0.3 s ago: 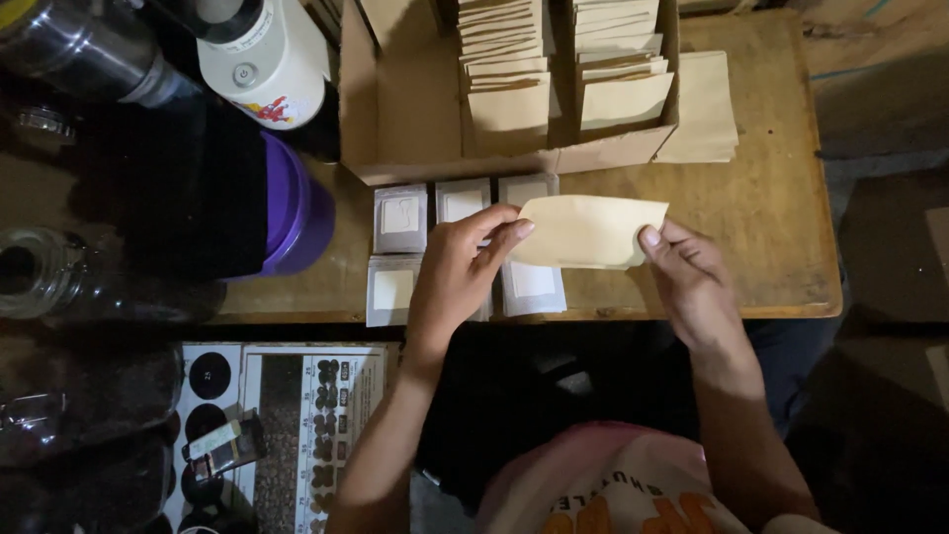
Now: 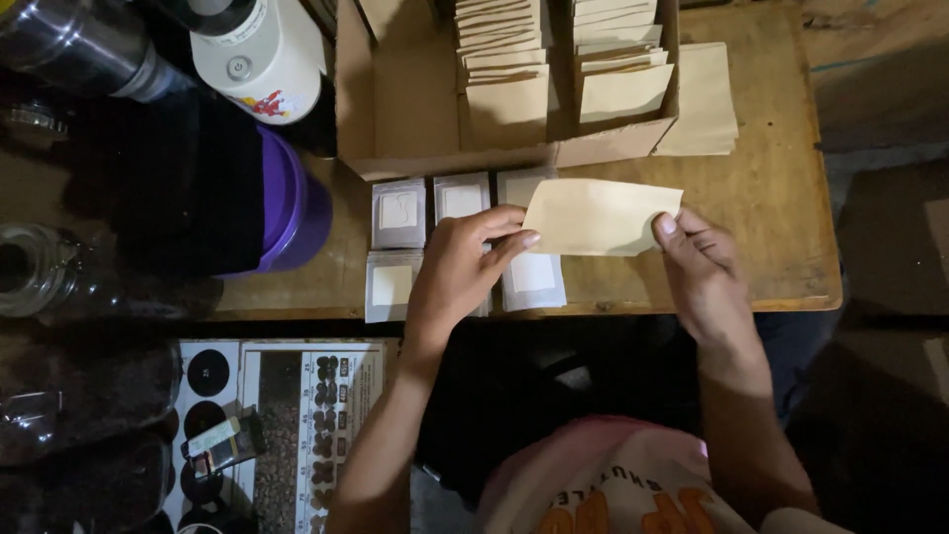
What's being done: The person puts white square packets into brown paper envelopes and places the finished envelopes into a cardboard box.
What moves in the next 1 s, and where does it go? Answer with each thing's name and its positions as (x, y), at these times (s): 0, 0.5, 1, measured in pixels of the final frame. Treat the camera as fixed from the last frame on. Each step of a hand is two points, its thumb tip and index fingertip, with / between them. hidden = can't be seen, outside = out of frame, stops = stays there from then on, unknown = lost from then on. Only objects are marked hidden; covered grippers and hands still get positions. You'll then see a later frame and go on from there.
brown paper envelope: (601, 217) (588, 236) (547, 231)
left hand: (528, 235)/(530, 225) (520, 218)/(530, 218) (540, 246)/(486, 151)
right hand: (656, 215)/(627, 207) (643, 226)/(628, 243) (578, 298)/(580, 259)

